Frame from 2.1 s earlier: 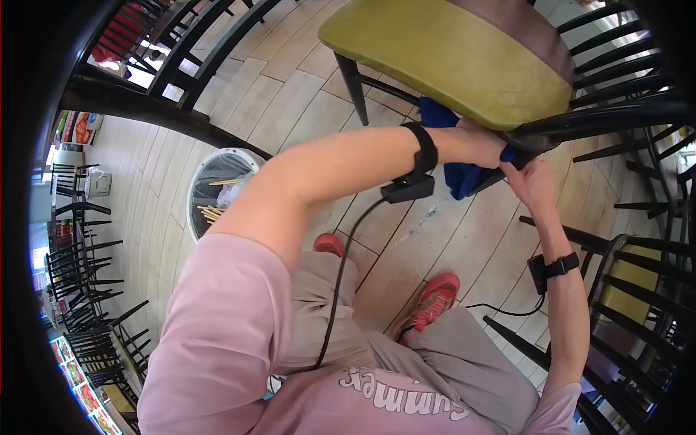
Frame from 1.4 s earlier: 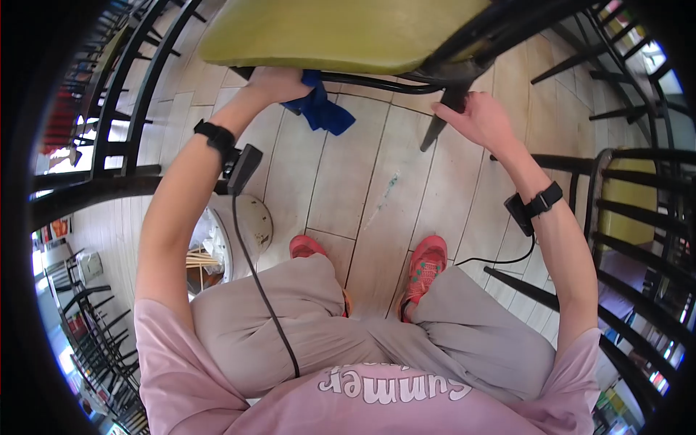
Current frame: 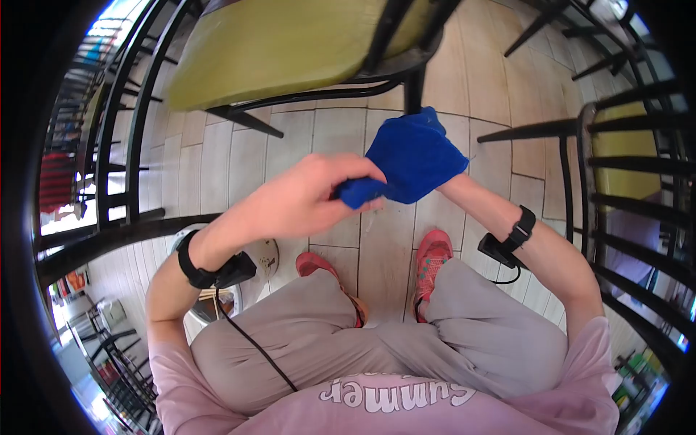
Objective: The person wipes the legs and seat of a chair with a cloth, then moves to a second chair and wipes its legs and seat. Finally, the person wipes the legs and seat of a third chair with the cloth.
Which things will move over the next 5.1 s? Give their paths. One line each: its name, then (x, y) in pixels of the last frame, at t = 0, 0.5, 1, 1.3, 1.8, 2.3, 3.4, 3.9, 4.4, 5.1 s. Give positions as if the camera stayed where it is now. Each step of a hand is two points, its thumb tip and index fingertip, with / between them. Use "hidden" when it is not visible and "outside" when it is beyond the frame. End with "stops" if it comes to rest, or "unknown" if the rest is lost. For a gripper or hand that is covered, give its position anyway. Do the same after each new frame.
blue cleaning cloth: (411, 158) (377, 106) (359, 116) (373, 116) (321, 182) (314, 209) (460, 156) (531, 126) (486, 136) (436, 57)
black spindle-back chair with green and brown seat: (315, 27) (315, 27) (309, 17) (323, 26) (349, 28) (351, 27) (357, 7) outside outside (298, 1)
left hand: (370, 202)/(382, 187) (245, 138)/(240, 145) (233, 133)/(234, 136) (260, 150)/(255, 147) (293, 201)/(301, 183) (342, 242)/(333, 221) (359, 207)/(350, 172) (231, 94)/(264, 102) (182, 86)/(199, 87) (153, 60)/(191, 71)
right hand: (380, 169)/(382, 157) (399, 88)/(376, 80) (340, 138)/(343, 120) (339, 145)/(340, 118) (324, 177)/(297, 136) (307, 184)/(295, 157) (504, 153)/(488, 142) (566, 115)/(517, 104) (508, 126)/(493, 135) (411, 69)/(408, 67)

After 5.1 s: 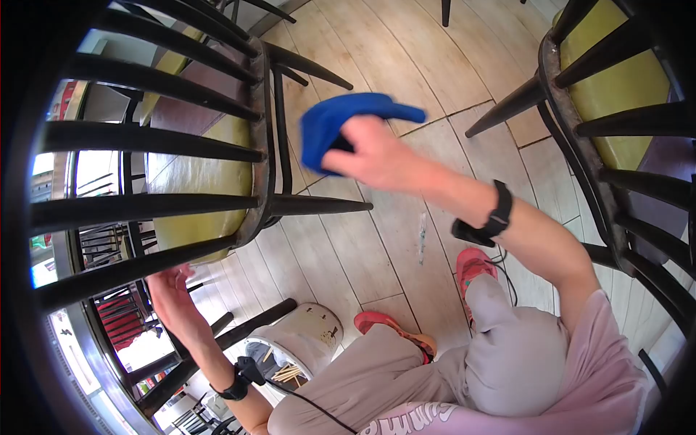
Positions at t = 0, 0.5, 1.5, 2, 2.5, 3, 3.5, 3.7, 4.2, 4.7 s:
blue cleaning cloth: (339, 122) (295, 136) (345, 119) (330, 159) (321, 220) (287, 183) (258, 150) (245, 155) (231, 160) (247, 171)
black spindle-back chair with green and brown seat: (201, 152) (208, 138) (203, 195) (187, 224) (192, 233) (192, 233) (192, 233) (190, 226) (195, 233) (204, 233)
left hand: (141, 277)/(172, 261) (126, 295)/(181, 260) (165, 372)/(178, 327) (158, 348)/(163, 324) (228, 361)/(229, 365) (165, 420)/(172, 412) outside/(160, 434) outside/(156, 428) (184, 368)/(187, 366) (180, 367)/(195, 374)
right hand: (320, 159)/(321, 151) (290, 187)/(294, 179) (353, 120)/(343, 118) (295, 156)/(287, 174) (304, 224)/(298, 239) (247, 117)/(250, 155) (233, 109)/(231, 115) (220, 124)/(219, 134) (212, 138)/(212, 146) (221, 153)/(224, 165)

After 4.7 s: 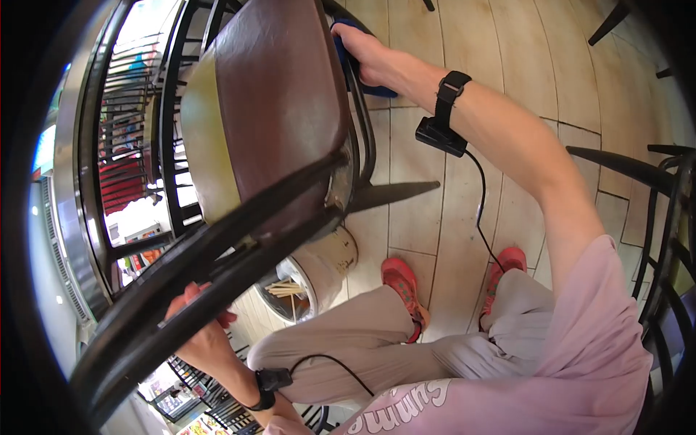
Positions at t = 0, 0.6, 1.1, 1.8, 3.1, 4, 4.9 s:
blue cleaning cloth: (350, 65) (385, 148) (383, 193) (392, 186) (386, 173) (387, 174) (432, 183)
black spindle-back chair with green and brown seat: (261, 114) (262, 150) (264, 151) (270, 168) (247, 163) stops
left hand: (187, 282)/(202, 291) (187, 283)/(193, 280) (196, 287)/(202, 287) (196, 287)/(197, 279) (297, 321)/(288, 325) (311, 250)/(311, 249) (324, 249)/(324, 250)
right hand: (327, 34)/(324, 47) (358, 120)/(347, 137) (354, 181)/(356, 189) (360, 171)/(384, 172) (383, 167)/(349, 165) (400, 171)/(389, 165) (416, 144)/(404, 139)

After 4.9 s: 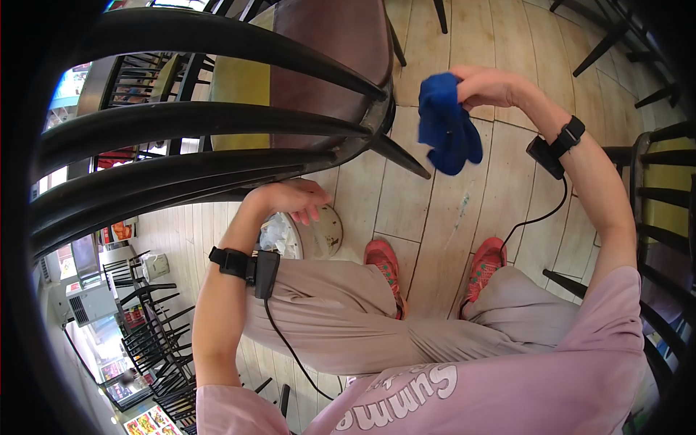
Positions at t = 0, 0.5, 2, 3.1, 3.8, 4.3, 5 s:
blue cleaning cloth: (446, 123) (407, 153) (420, 152) (386, 162) (398, 164) (408, 164) (427, 138)
left hand: (328, 198)/(324, 205) (332, 198)/(328, 204) (335, 201)/(331, 204) (342, 203)/(334, 203) (341, 203)/(334, 202) (338, 199)/(330, 200) (331, 229)/(326, 207)
right hand: (441, 86)/(427, 93) (399, 118)/(405, 127) (410, 130)/(398, 132) (393, 160)/(370, 148) (388, 168)/(380, 160) (400, 176)/(400, 167) (413, 92)/(410, 113)

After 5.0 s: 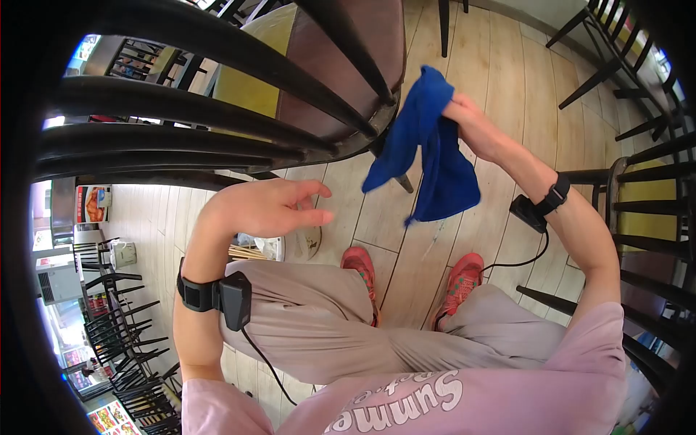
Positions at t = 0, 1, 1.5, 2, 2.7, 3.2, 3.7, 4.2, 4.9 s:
blue cleaning cloth: (430, 144) (396, 146) (403, 145) (422, 142) (406, 119) (401, 138) (395, 136) (411, 187) (414, 132)
left hand: (331, 218)/(323, 199) (306, 189)/(303, 177) (305, 189)/(304, 174) (305, 190)/(306, 174) (305, 191)/(307, 175) (304, 206)/(304, 185) (290, 151)/(282, 157) (292, 143)/(289, 146) (287, 149)/(286, 161)
right hand: (424, 99)/(416, 119) (379, 114)/(373, 130) (378, 116)/(378, 126) (413, 142)/(415, 141) (406, 131)/(398, 115) (419, 165)/(426, 151) (404, 146)/(404, 141) (418, 195)/(422, 193) (416, 133)/(409, 116)

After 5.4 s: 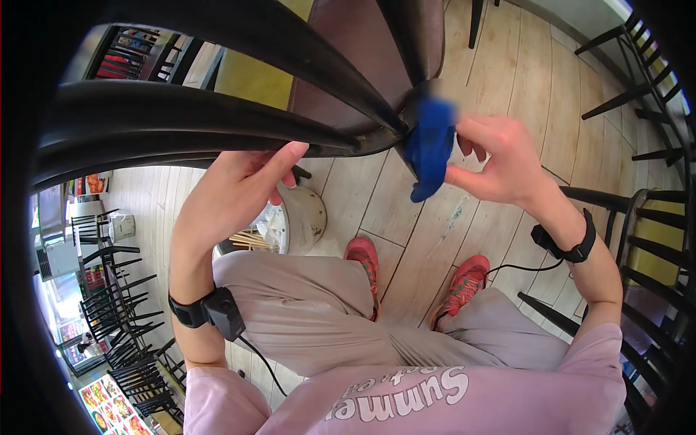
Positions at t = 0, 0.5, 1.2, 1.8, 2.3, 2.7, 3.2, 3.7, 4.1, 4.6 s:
blue cleaning cloth: (432, 145) (420, 142) (425, 151) (411, 149) (415, 148) (435, 119) (470, 103) (459, 109) (466, 118) (469, 113)
black spindle-back chair with green and brown seat: (324, 65) (323, 65) (326, 58) (324, 64) (324, 60) (331, 28) stops
left hand: (302, 144)/(298, 155) (304, 144)/(302, 146) (306, 140)/(300, 149) (304, 140)/(298, 146) (309, 131)/(302, 146) (360, 132)/(335, 105) (308, 166)/(305, 173) (325, 176)/(321, 169) (347, 160)/(338, 154) (343, 156)/(332, 146)
right hand: (447, 168)/(455, 141) (421, 168)/(436, 134) (438, 157)/(420, 153) (405, 137)/(418, 140) (413, 134)/(427, 132) (461, 68)/(460, 66) (481, 43)/(470, 59) (454, 74)/(460, 77) (450, 79)/(449, 78) (445, 63)/(451, 63)

